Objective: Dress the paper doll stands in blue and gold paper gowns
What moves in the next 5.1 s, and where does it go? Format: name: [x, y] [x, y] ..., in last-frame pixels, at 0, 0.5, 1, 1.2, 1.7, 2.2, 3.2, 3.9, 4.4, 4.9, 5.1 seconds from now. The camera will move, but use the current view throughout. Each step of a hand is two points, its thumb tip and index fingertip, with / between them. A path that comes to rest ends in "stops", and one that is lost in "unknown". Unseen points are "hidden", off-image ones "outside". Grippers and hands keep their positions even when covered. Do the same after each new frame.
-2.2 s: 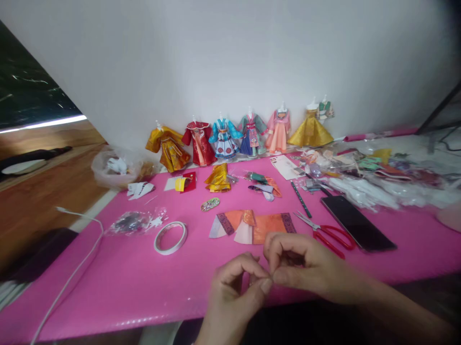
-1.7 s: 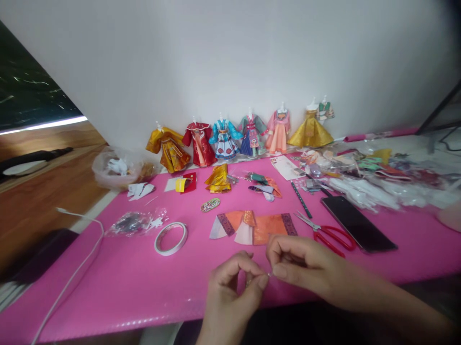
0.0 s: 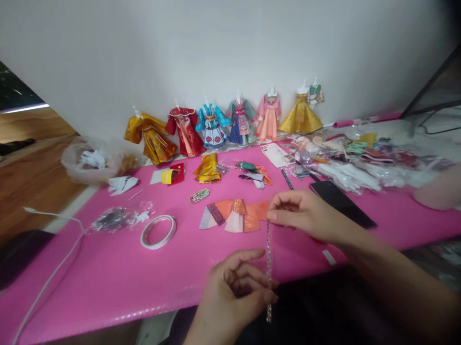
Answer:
thin sparkly rhinestone strip: [269, 268] [270, 266] [269, 260] [269, 259] [269, 264] [255, 256] [236, 244] [246, 253] [252, 259] [254, 261] [255, 262]
left hand: [274, 296]/[263, 258] [278, 305]/[266, 258] [273, 306]/[264, 257] [271, 309]/[265, 258] [277, 309]/[264, 259] [262, 288]/[253, 247] [238, 250]/[226, 234] [236, 251]/[237, 245] [248, 252]/[251, 267] [252, 261]/[249, 269] [253, 265]/[252, 271]
right hand: [265, 218]/[274, 223] [263, 212]/[271, 218] [261, 209]/[269, 214] [263, 208]/[269, 214] [261, 209]/[267, 215] [248, 214]/[253, 219] [246, 251]/[248, 258] [254, 248]/[259, 253] [254, 260]/[257, 264] [255, 262]/[258, 267] [256, 264]/[259, 269]

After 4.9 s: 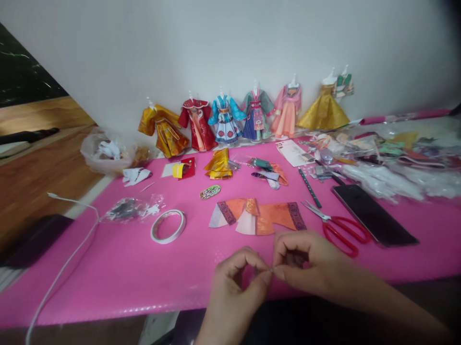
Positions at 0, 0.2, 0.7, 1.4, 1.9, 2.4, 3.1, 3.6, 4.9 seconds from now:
thin sparkly rhinestone strip: [272, 271] [273, 273] [255, 273] [260, 278] [261, 278] [261, 272] [264, 265] [266, 263] [268, 247]
left hand: [269, 271]/[267, 280] [271, 276]/[269, 283] [265, 271]/[263, 282] [266, 272]/[270, 285] [268, 273]/[272, 286] [268, 272]/[269, 282] [261, 263]/[266, 271] [264, 263]/[269, 276] [264, 271]/[259, 259]
right hand: [273, 273]/[277, 280] [273, 275]/[278, 282] [281, 269]/[285, 278] [286, 273]/[280, 286] [284, 272]/[278, 285] [285, 273]/[280, 288] [276, 253]/[269, 266] [270, 256]/[274, 265] [284, 216]/[287, 222]

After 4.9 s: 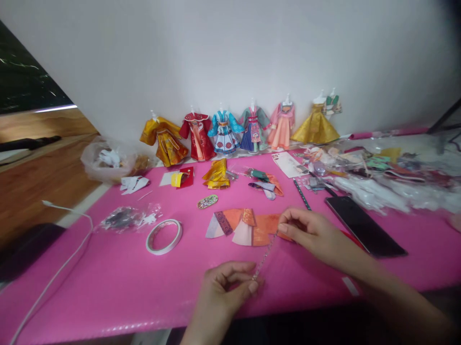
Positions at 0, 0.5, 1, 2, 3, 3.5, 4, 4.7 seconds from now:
thin sparkly rhinestone strip: [264, 258] [278, 263] [301, 245] [309, 243] [298, 253] [253, 246] [251, 240] [251, 240]
left hand: [260, 282]/[256, 271] [273, 288]/[264, 267] [244, 238]/[248, 237] [227, 243]/[236, 242] [241, 234]/[248, 239] [262, 250]/[263, 259] [259, 245]/[258, 260] [256, 250]/[255, 263]
right hand: [279, 227]/[282, 233] [290, 246]/[301, 260] [307, 231]/[321, 250] [321, 229]/[332, 247] [300, 244]/[309, 257] [260, 217]/[265, 221] [256, 213]/[256, 217] [256, 213]/[256, 217]

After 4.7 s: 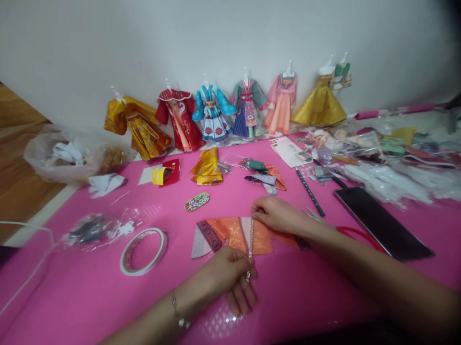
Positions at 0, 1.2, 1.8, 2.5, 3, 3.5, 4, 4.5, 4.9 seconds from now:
thin sparkly rhinestone strip: [251, 248] [249, 249] [256, 261] [272, 299] outside [285, 320] [292, 316] [294, 312] [290, 308]
left hand: [257, 261]/[257, 279] [255, 276]/[251, 288] [266, 308]/[258, 321] [279, 343]/[276, 336] outside/[268, 344] outside [285, 337]/[281, 343] [295, 335]/outside [288, 328]/[273, 340]
right hand: [255, 214]/[255, 218] [258, 210]/[259, 215] [260, 217]/[266, 221] [272, 281]/[281, 285] [280, 316]/[286, 308] [297, 291]/[299, 293] [307, 291]/[305, 293] [310, 282]/[306, 287] [308, 284]/[304, 283]

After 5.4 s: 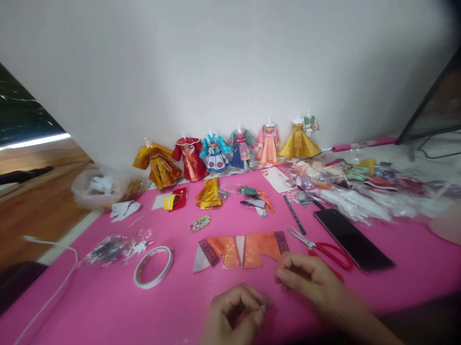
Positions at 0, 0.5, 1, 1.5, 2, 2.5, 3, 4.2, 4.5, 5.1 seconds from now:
thin sparkly rhinestone strip: [264, 305] [263, 305] [269, 313] [269, 322] [256, 307] [259, 303] [261, 300] [271, 283] [273, 284] [277, 285]
left hand: [268, 311]/[258, 326] [266, 308]/[262, 323] [269, 319]/[270, 330] [265, 330]/[268, 334] [259, 310]/[254, 319] [265, 305]/[259, 315] [264, 306]/[260, 316] [271, 300]/[272, 302] [270, 302]/[268, 293] [274, 308]/[267, 306]
right hand: [274, 272]/[280, 286] [274, 290]/[282, 304] [271, 300]/[276, 314] [280, 289]/[282, 307] [288, 274]/[305, 298] [283, 301]/[283, 314] [274, 277]/[270, 292] [277, 269]/[286, 278] [279, 269]/[287, 279] [288, 258]/[295, 270]

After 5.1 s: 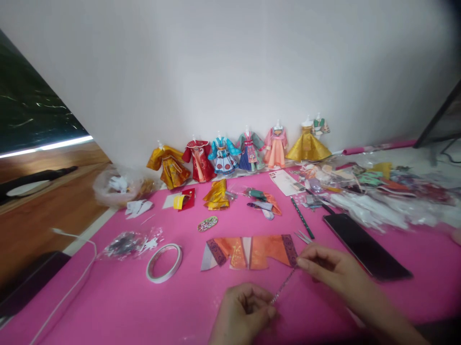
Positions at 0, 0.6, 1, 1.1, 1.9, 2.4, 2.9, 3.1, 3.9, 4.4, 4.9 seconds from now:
thin sparkly rhinestone strip: [284, 286] [283, 280] [277, 277] [274, 275] [256, 223] [248, 222] stops
orange doll jacket with purple cuffs: [250, 251] [250, 251] [250, 251] [250, 251] [250, 251] [250, 251] [250, 251] [250, 251] [252, 262] [259, 279] [258, 273]
left hand: [280, 309]/[273, 306] [274, 308]/[267, 308] [266, 299]/[259, 299] [261, 291]/[255, 290] [239, 226]/[241, 224] [230, 225]/[232, 227] [223, 224]/[229, 226] [231, 236]/[234, 240] [233, 253]/[231, 254] [238, 269]/[240, 267] [248, 300]/[254, 284]
right hand: [295, 260]/[302, 272] [298, 252]/[308, 267] [299, 250]/[306, 264] [298, 251]/[305, 263] [273, 217]/[275, 222] [267, 220]/[266, 222] [275, 219]/[272, 221] [277, 231]/[276, 233] [278, 253]/[279, 246] [282, 256]/[271, 249] [277, 272]/[267, 270]

